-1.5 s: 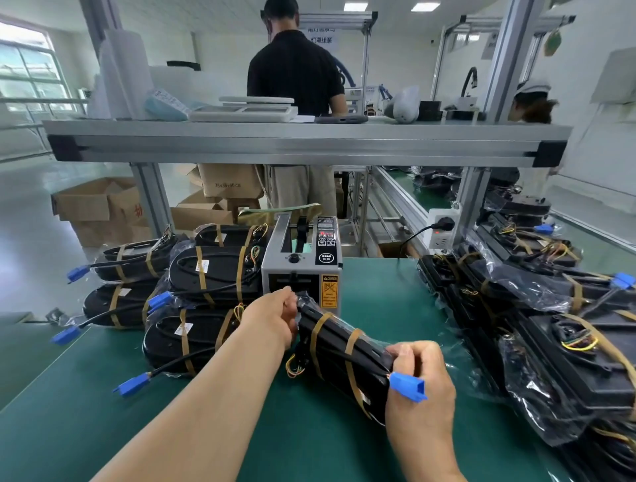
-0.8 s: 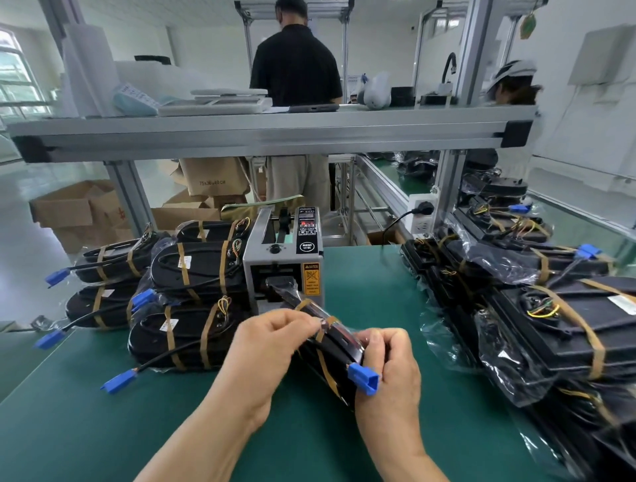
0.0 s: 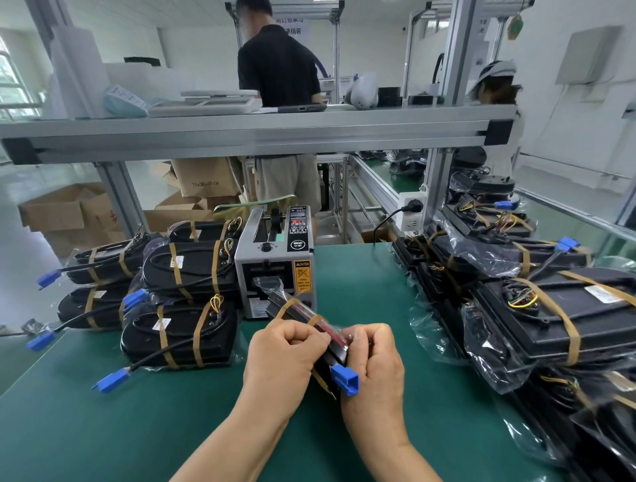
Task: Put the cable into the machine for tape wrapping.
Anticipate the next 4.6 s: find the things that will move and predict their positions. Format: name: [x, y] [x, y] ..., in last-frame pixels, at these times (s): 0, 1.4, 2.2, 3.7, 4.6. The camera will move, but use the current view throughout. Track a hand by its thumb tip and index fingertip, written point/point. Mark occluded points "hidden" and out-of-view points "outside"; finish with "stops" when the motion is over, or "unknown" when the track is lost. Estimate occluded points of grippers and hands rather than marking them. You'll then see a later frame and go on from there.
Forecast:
black oval lamp unit with cable, blue plug and plastic wrap: [316, 348] [329, 359] [334, 342] [326, 347] [323, 345]
left hand: [326, 335]/[329, 342] [327, 337]/[324, 331] [269, 277]/[265, 279] [296, 281]/[292, 288] [290, 280]/[293, 289]
right hand: [359, 327]/[349, 342] [279, 303]/[291, 292] [307, 286]/[324, 289] [292, 318]/[304, 305] [289, 320]/[304, 305]

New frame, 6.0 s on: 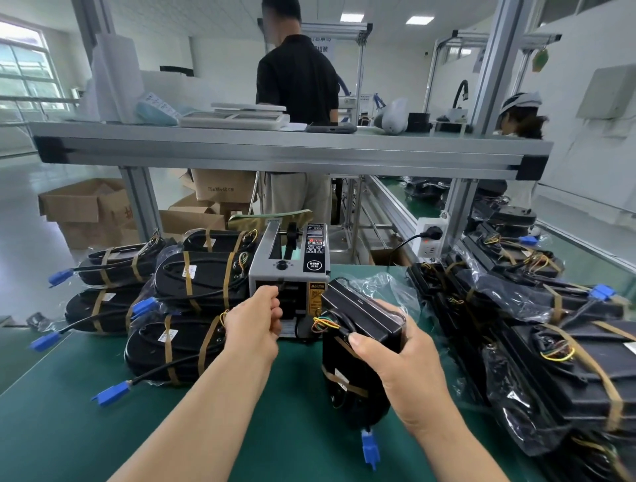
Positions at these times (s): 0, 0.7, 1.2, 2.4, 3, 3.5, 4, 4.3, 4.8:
black oval lamp unit with cable, blue plug and plastic wrap: [358, 353] [349, 361] [348, 361] [347, 357] [346, 350] [337, 354] [356, 402] [348, 390] [358, 373]
left hand: [277, 291]/[273, 294] [340, 306]/[339, 314] [337, 308]/[337, 315] [332, 296]/[322, 309] [336, 318]/[296, 308] [342, 315]/[339, 300] [401, 389]/[396, 364] [303, 296]/[325, 308] [281, 297]/[284, 303]
right hand: [352, 344]/[353, 312] [332, 357]/[338, 318] [334, 361]/[336, 317] [335, 363]/[338, 318] [337, 371]/[340, 320] [333, 390]/[341, 327] [358, 437]/[347, 369] [342, 444]/[339, 378] [351, 394]/[358, 358]

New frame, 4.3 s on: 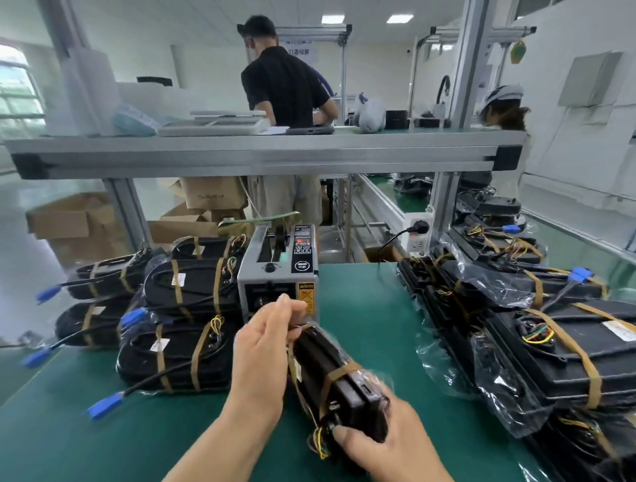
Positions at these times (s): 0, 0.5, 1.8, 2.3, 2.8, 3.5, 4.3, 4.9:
black oval lamp unit with cable, blue plug and plastic wrap: [336, 386] [347, 369] [344, 380] [346, 385] [345, 382] [344, 382] [345, 383] [341, 375]
left hand: [288, 296]/[310, 307] [270, 299]/[273, 306] [358, 371]/[356, 384] [361, 364]/[352, 379] [363, 369]/[354, 375] [358, 373]/[349, 383] [362, 362]/[332, 370] [361, 379]/[336, 372]
right hand: [333, 439]/[328, 375] [341, 390]/[347, 354] [380, 368]/[352, 342] [379, 368]/[350, 345] [376, 369]/[350, 341] [375, 372]/[345, 345] [374, 368]/[341, 345] [351, 342]/[349, 325]

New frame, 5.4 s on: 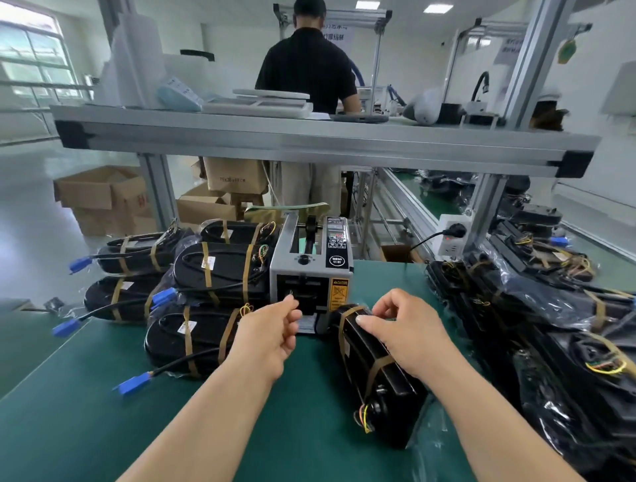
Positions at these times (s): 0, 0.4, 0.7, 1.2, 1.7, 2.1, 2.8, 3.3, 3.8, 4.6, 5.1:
black oval lamp unit with cable, blue plug and plastic wrap: [378, 376] [380, 376] [381, 376] [383, 376] [382, 375] [382, 377] [382, 377] [381, 379] [361, 413] outside [60, 334]
left hand: [294, 297]/[300, 304] [305, 289]/[306, 294] [304, 289]/[302, 292] [361, 312]/[360, 320] [357, 313]/[355, 319] [357, 312]/[354, 319] [361, 306]/[347, 314] [369, 324]/[348, 315] [287, 359]/[278, 339] outside [37, 325]/[36, 323]
right hand: [358, 316]/[375, 318] [358, 314]/[374, 317] [367, 303]/[374, 316] [374, 307]/[376, 318] [371, 307]/[374, 318] [370, 307]/[373, 319] [371, 306]/[373, 317] [361, 301]/[372, 317] [347, 353]/[342, 347] outside [43, 466]/[50, 407]

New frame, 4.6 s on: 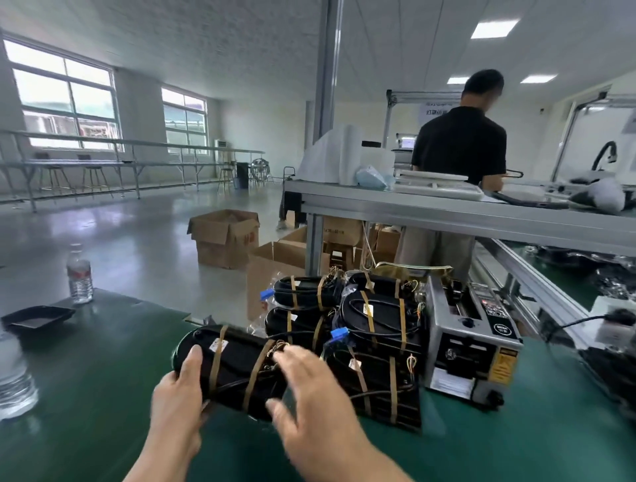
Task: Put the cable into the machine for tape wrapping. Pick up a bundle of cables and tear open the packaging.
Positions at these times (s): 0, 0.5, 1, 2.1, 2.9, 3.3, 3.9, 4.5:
black oval lamp unit with cable, blue plug and plastic wrap: [235, 370] [278, 352] [278, 364] hidden hidden [293, 367] stops
black oval lamp unit with cable, blue plug and plastic wrap: outside outside outside outside outside [572, 468] [518, 436] [525, 433]
left hand: [200, 346]/[208, 365] [253, 338]/[247, 336] [252, 353]/[230, 366] outside outside [541, 465]/[547, 475] [514, 369]/[513, 407] [539, 369]/[514, 418]
right hand: [266, 390]/[273, 333] [268, 456]/[268, 407] [293, 392]/[275, 364] outside outside outside [522, 468]/[535, 384] [526, 460]/[550, 385]

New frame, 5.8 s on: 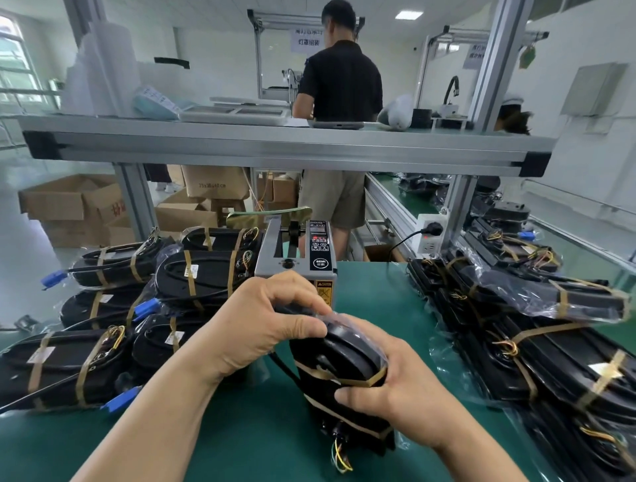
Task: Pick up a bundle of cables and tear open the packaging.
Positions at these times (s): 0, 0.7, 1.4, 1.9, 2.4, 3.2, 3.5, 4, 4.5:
black oval lamp unit with cable, blue plug and plastic wrap: [343, 380] [346, 382] [369, 363] [363, 359] [362, 360] [340, 377] stops
left hand: [325, 332]/[328, 316] [331, 302]/[332, 306] [265, 282]/[275, 287] [284, 293]/[288, 299] [285, 292]/[286, 297] [332, 320]/[324, 333] [325, 324]/[317, 336] [325, 325]/[321, 339] [319, 314]/[311, 321]
right hand: [341, 394]/[321, 322] [345, 395]/[326, 320] [356, 372]/[368, 307] [345, 358]/[364, 310] [341, 364]/[359, 308] [325, 398]/[332, 325] [324, 401]/[329, 328] stops

